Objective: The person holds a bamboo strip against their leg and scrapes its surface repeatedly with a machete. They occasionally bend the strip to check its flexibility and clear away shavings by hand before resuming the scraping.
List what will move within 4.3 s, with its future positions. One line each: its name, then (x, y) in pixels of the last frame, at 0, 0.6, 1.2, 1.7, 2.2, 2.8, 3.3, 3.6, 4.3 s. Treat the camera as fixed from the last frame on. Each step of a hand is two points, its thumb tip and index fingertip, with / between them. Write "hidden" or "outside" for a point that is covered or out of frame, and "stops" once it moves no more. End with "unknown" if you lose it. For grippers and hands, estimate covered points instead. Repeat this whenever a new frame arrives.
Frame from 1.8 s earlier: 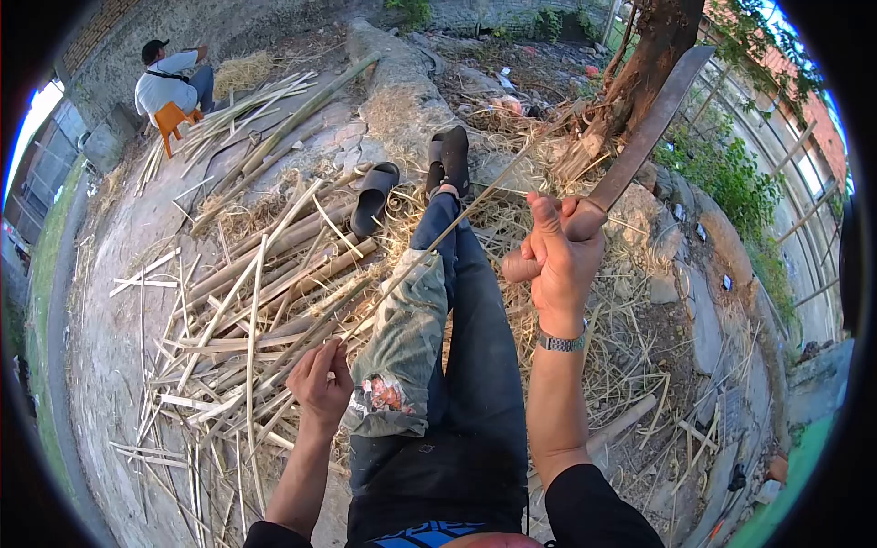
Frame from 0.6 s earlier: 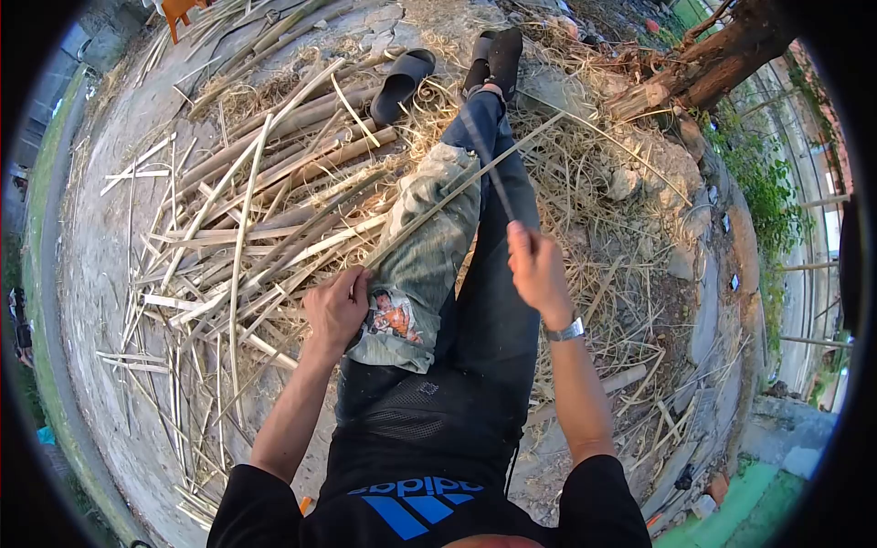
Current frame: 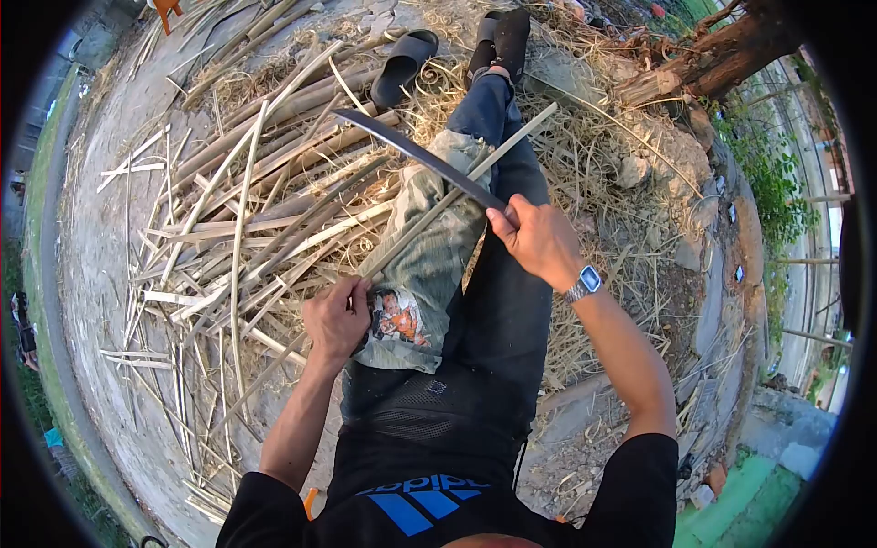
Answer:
machete: (436, 164) (624, 163) (649, 130) (575, 173) (565, 181) (531, 197) (395, 179) (403, 179) (394, 184)
long bamboo strip: (432, 215) (270, 166) (168, 95) (380, 147) (398, 205) (401, 234) (433, 190) (440, 209) (435, 213)
left hand: (362, 279)/(360, 279) (237, 269)/(241, 274) unknown
right hand: (494, 205)/(521, 219) (635, 199)/(627, 231) (603, 226)/(623, 201) (562, 313)/(578, 302) (560, 319)/(576, 301) (527, 282)/(555, 284) (446, 231)/(479, 240) (464, 220)/(495, 223) (469, 243)/(501, 250)

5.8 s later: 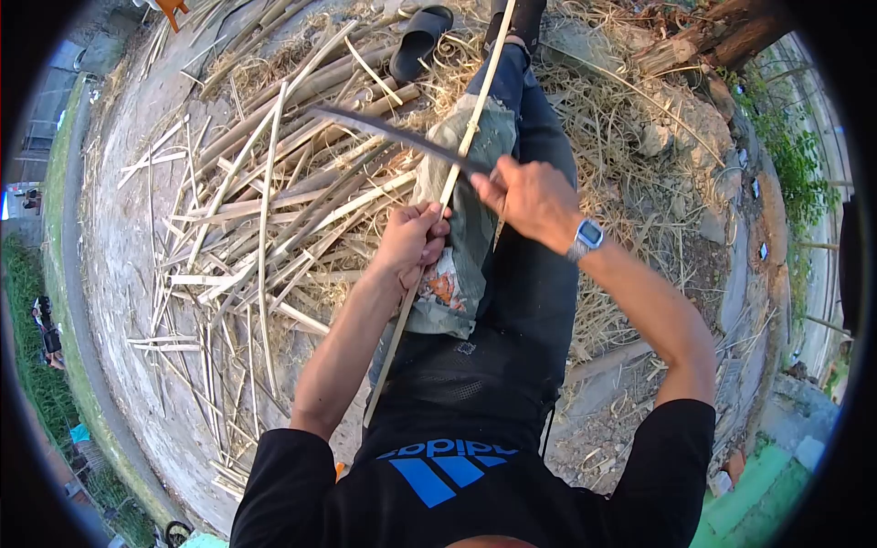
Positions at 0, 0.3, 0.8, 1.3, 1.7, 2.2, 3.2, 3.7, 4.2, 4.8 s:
machete: (418, 141) (403, 183) (541, 63) (521, 99) (423, 163) (555, 66) (653, 254) stops
long bamboo strip: (447, 195) (454, 188) (441, 206) (461, 175) (456, 179) (458, 196) (466, 71) outside hidden outside
left hand: (437, 198)/(446, 211) (443, 198)/(452, 211) (401, 250)/(411, 266) (372, 279)/(376, 303) (376, 282)/(377, 309) (347, 315)/(347, 339) (146, 158)/(138, 151) (82, 124)/(66, 129) (91, 121)/(98, 160) (116, 118)/(111, 146)
right hand: (474, 190)/(507, 187) (468, 209)/(499, 203) (574, 96)/(595, 118) (555, 143)/(573, 169) (482, 197)/(512, 198) (584, 102)/(599, 127) (734, 171)/(735, 168) (784, 179)/(792, 180) (781, 156)/(775, 162) (754, 162)/(755, 179)

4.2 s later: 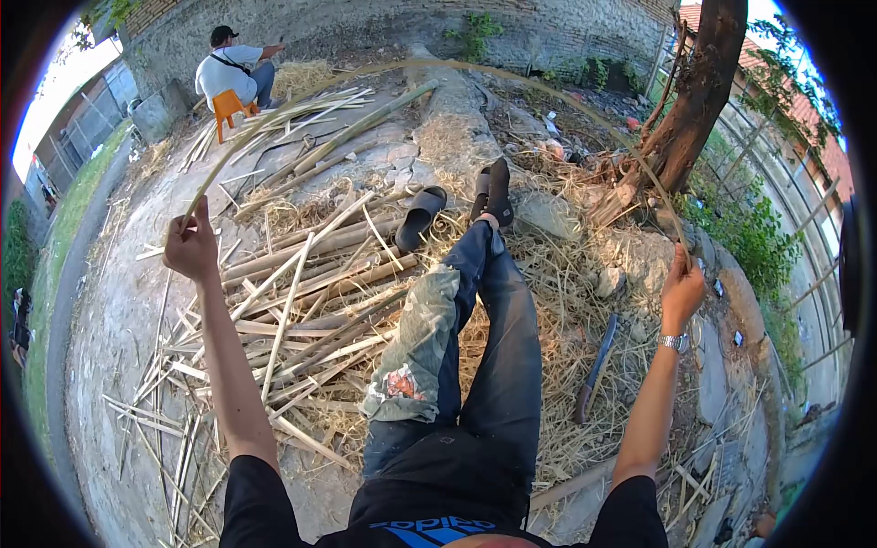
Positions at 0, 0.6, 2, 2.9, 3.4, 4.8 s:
machete: (599, 363) (599, 363) (596, 360) (466, 296) (481, 281) (499, 255)
long bamboo strip: (445, 63) (448, 176) (439, 288) (464, 305) (451, 317) (472, 310)
left hand: (204, 195)/(196, 225) (217, 205)/(203, 222) (413, 319)/(414, 309) (448, 326)/(448, 333) (375, 364)/(369, 371) (419, 350)/(408, 364)
right hand: (677, 243)/(680, 250) (664, 260)/(672, 273) (585, 382)/(583, 393) (508, 346)/(511, 357) (516, 329)/(525, 343) (506, 290)/(518, 309)

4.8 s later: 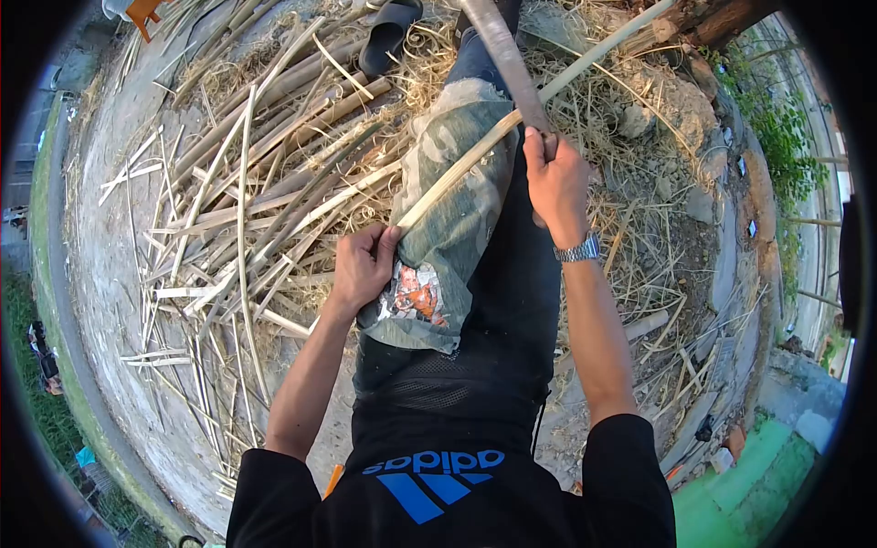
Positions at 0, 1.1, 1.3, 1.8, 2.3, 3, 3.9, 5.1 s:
machete: (517, 75) (551, 74) (510, 79) (503, 82) (503, 98) (481, 96) (481, 91) (520, 95)
long bamboo strip: (473, 156) (480, 151) (484, 148) (490, 145) (486, 151) (471, 149) (468, 159) (462, 169)
left hand: (398, 224)/(386, 243) (398, 226)/(387, 245) (395, 220)/(385, 237) (396, 221)/(388, 235) (397, 224)/(389, 241) (401, 224)/(385, 239) (416, 210)/(400, 225) (351, 261)/(342, 278)
right hand: (525, 128)/(542, 156) (557, 111)/(564, 141) (540, 131)/(553, 154) (536, 131)/(542, 156) (533, 147)/(537, 188) (515, 147)/(530, 168) (515, 152)/(523, 184) (533, 152)/(537, 187)

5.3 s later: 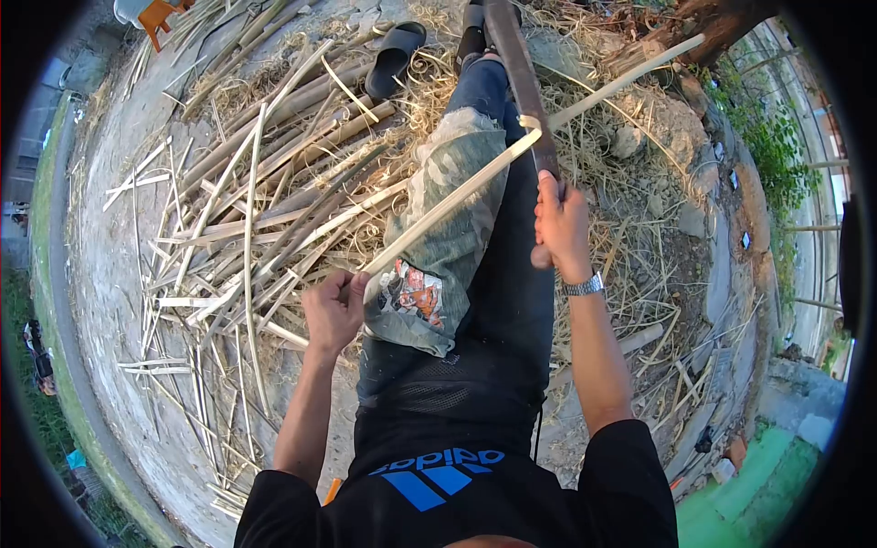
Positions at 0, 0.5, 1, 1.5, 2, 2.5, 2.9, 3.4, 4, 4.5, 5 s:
machete: (529, 103) (603, 78) (510, 112) (395, 238) (450, 137) (459, 130) (625, 63) (409, 200) (405, 192) (437, 144) (393, 189)
long bamboo strip: (473, 184) (520, 94) (402, 170) (464, 198) (437, 201) (454, 204) (438, 212) (422, 224) (417, 238) (417, 228) (399, 263)
left hand: (366, 268)/(357, 285) (492, 257)/(496, 267) (310, 162)/(299, 115) (406, 265)/(402, 279) (393, 271)/(388, 286) (392, 288)/(388, 301) (335, 333)/(336, 342) (330, 343)/(324, 355) (335, 358)/(328, 373) (336, 353)/(331, 368) (364, 304)/(358, 324)
right hand: (541, 170)/(542, 199) (522, 161)/(530, 168) (565, 237)/(571, 210) (480, 281)/(504, 262) (502, 198)/(530, 212) (496, 181)/(520, 193) (620, 87)/(613, 125) (466, 245)/(497, 256) (462, 227)/(496, 230) (485, 187)/(515, 197) (453, 226)/(484, 232)

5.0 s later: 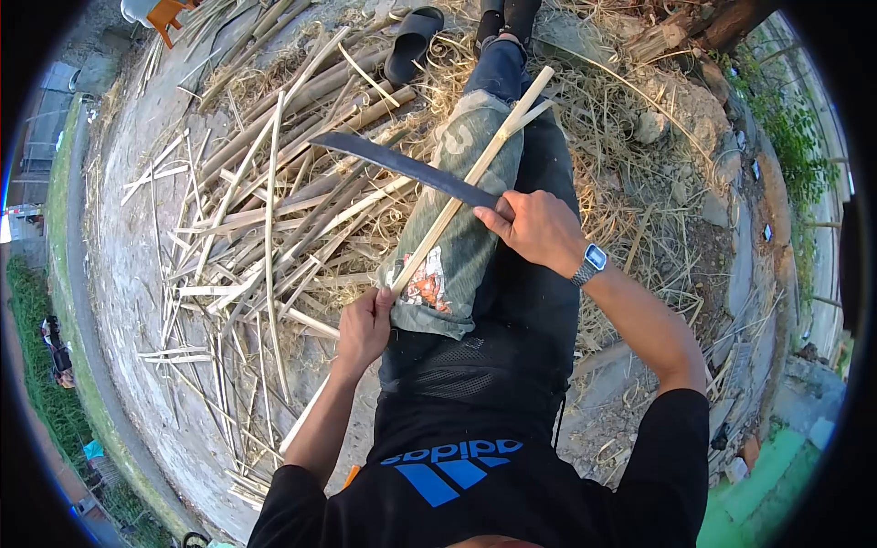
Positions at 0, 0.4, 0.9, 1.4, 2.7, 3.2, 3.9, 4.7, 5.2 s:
machete: (418, 170) (441, 156) (441, 166) (466, 125) (485, 79) (556, 67) (753, 77) (665, 61) (549, 66)
long bamboo strip: (425, 247) (422, 254) (415, 240) (427, 242) (437, 244) (450, 248) (402, 221) (507, 261) (342, 191)
camouflage cloth: (452, 219) (452, 219) (452, 219) (452, 219) (452, 219) (452, 219) (452, 219) (432, 254) (412, 259)
left hand: (389, 288)/(382, 308) (383, 302)/(379, 326) (384, 295)/(384, 317) (394, 287)/(393, 302) (389, 288)/(380, 309) (394, 283)/(382, 304) (350, 296)/(348, 312) (501, 384)/(462, 387) (328, 304)/(345, 311)
right hand: (481, 208)/(512, 214) (500, 198)/(531, 204) (501, 204)/(535, 214) (520, 171)/(549, 186) (511, 161)/(536, 154) (556, 150)/(578, 147) (737, 131)/(753, 140) (491, 166)/(522, 181) (519, 193)/(532, 202)

